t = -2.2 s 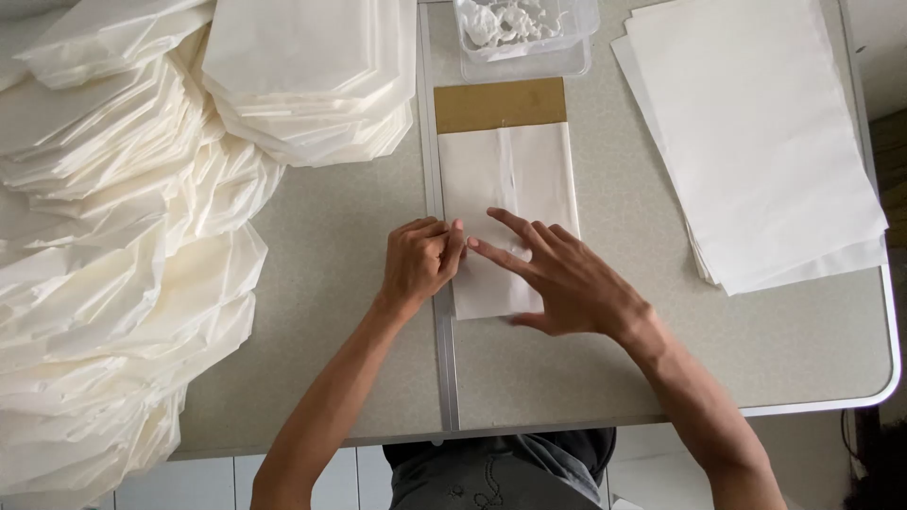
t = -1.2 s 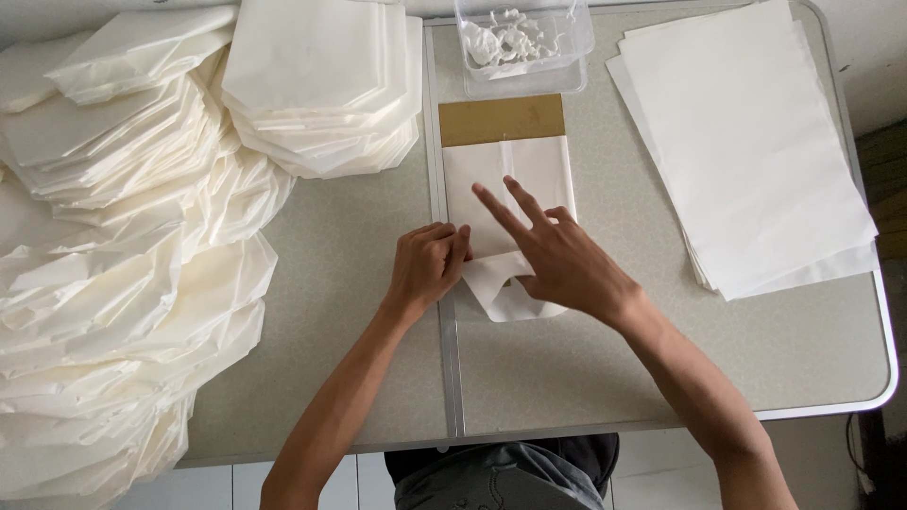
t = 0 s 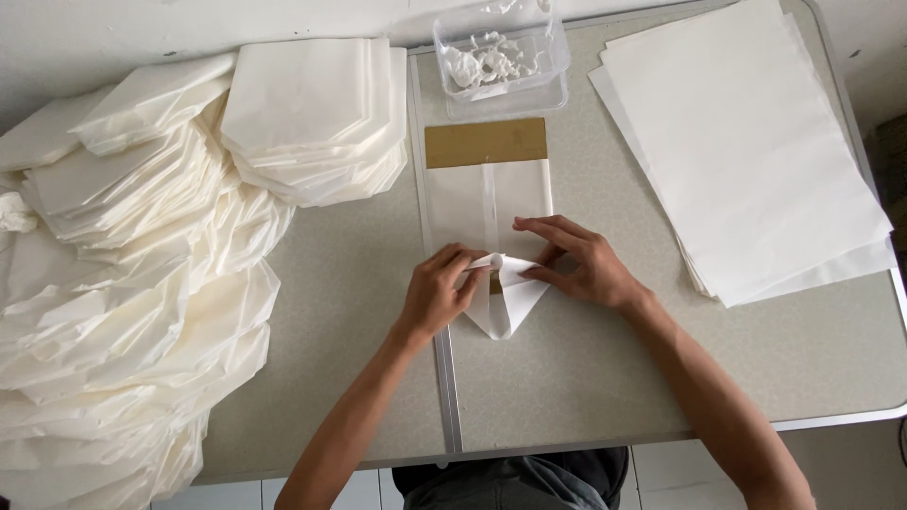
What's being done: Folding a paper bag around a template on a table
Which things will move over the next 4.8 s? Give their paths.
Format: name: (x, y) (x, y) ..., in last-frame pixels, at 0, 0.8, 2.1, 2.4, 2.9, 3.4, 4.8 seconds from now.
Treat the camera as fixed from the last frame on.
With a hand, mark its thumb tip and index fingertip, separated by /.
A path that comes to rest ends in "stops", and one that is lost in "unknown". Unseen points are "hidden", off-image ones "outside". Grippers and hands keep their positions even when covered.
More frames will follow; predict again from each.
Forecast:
left hand: (484, 268)/(485, 263) (504, 253)/(496, 242) (505, 242)/(504, 244) (505, 240)/(507, 236) (505, 244)/(510, 239) (501, 238)/(509, 229) (501, 239)/(503, 235)
right hand: (528, 275)/(517, 224) (525, 264)/(522, 210) (527, 254)/(510, 236) (522, 253)/(501, 232) (518, 260)/(510, 227) stops

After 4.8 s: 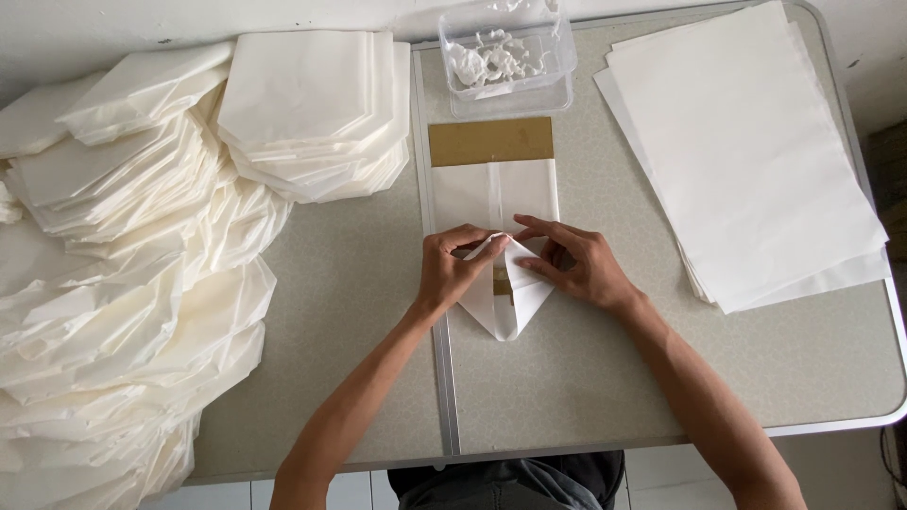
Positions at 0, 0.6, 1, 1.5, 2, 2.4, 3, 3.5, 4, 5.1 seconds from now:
left hand: (505, 240)/(507, 236) (507, 240)/(507, 234) (511, 240)/(511, 236) (515, 264)/(505, 246) (468, 284)/(472, 198) (487, 251)/(481, 194) (494, 218)/(476, 193) (488, 233)/(482, 196) (490, 223)/(487, 196) (490, 232)/(482, 202)
right hand: (525, 264)/(518, 218) (523, 265)/(516, 220) (522, 265)/(516, 218) (536, 274)/(526, 210) (531, 263)/(535, 205) (523, 244)/(535, 189) (520, 242)/(532, 164) (500, 219)/(523, 167) (531, 243)/(526, 188) (569, 267)/(530, 206)

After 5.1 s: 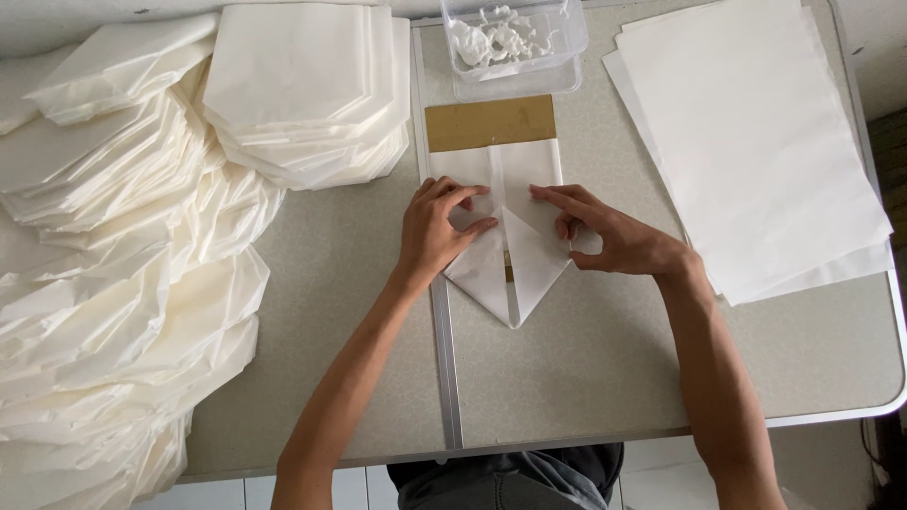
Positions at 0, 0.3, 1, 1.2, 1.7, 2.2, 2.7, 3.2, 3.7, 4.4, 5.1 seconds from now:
left hand: (495, 222)/(487, 190) (495, 223)/(486, 192) (498, 221)/(486, 192) (497, 220)/(487, 191) (498, 220)/(487, 191) (480, 204)/(490, 191) (508, 231)/(507, 230) stops
right hand: (577, 259)/(538, 195) (589, 252)/(539, 197) (518, 326)/(499, 204) (515, 339)/(499, 210) (509, 281)/(515, 180) (537, 265)/(525, 189) (514, 277)/(512, 188) (535, 275)/(527, 183) (541, 278)/(529, 184) (507, 313)/(501, 199) (509, 281)/(506, 187)

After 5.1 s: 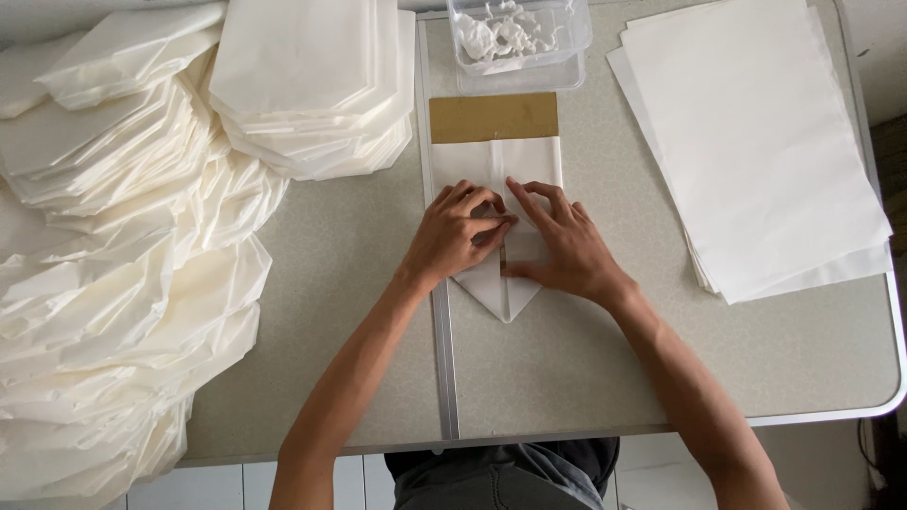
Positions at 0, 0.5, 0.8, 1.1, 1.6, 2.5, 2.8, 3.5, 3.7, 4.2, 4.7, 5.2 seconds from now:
left hand: (508, 224)/(505, 226) (485, 252)/(508, 217) (476, 276)/(506, 214) (499, 268)/(506, 217) (490, 237)/(501, 217) (487, 236)/(487, 211) (488, 236)/(489, 207) (491, 236)/(493, 190) (491, 233)/(488, 202) (489, 231)/(478, 228) (492, 246)/(480, 232) (484, 233)/(485, 226)
right hand: (509, 275)/(508, 181) (550, 269)/(524, 192) (548, 269)/(521, 196) (525, 271)/(519, 183) (484, 268)/(510, 170) (456, 287)/(475, 172) (469, 311)/(479, 196) (518, 232)/(534, 159) (528, 223)/(531, 167) (525, 230)/(525, 186) (522, 236)/(519, 218) (522, 230)/(517, 202)

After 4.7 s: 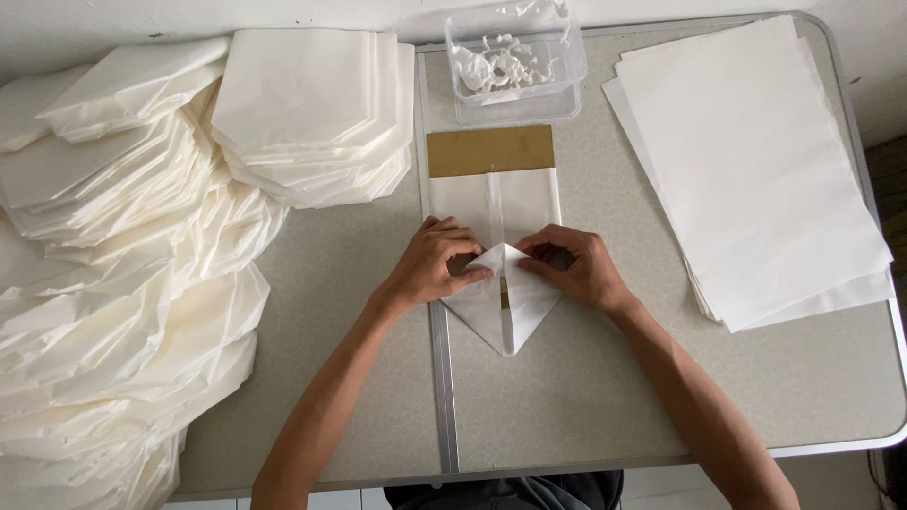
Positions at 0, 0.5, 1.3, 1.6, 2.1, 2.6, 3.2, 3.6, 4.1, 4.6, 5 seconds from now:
right hand: (521, 265)/(518, 247) (521, 260)/(516, 232) (517, 261)/(516, 210) (517, 279)/(510, 240) (517, 272)/(511, 228) (520, 270)/(510, 233) (520, 272)/(513, 229) (525, 282)/(508, 244) (519, 270)/(512, 235) stops

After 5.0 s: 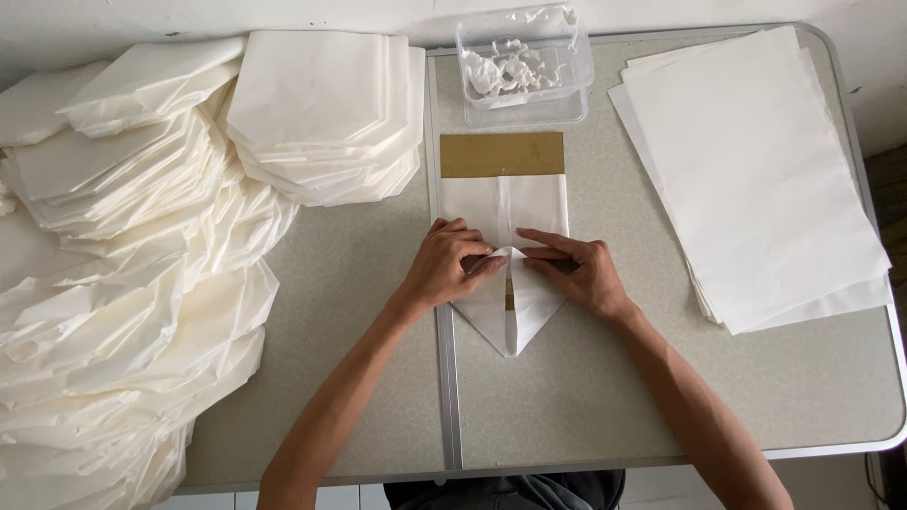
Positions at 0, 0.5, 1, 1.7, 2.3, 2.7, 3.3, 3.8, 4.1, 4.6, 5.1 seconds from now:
left hand: (504, 262)/(491, 262) (510, 288)/(504, 260) (509, 290)/(503, 265) (516, 278)/(510, 267) (521, 275)/(509, 269) (516, 270)/(506, 267) (523, 295)/(508, 266) (524, 312)/(508, 265) (515, 281)/(506, 264) (519, 294)/(509, 268) (521, 299)/(508, 268)
right hand: (528, 264)/(519, 230) (531, 277)/(514, 244) (532, 285)/(509, 255) (543, 278)/(522, 222) (527, 279)/(521, 218) (523, 283)/(518, 219) (523, 276)/(519, 225) (529, 270)/(520, 224) (527, 271)/(518, 234) (529, 270)/(524, 217) (522, 278)/(526, 213)

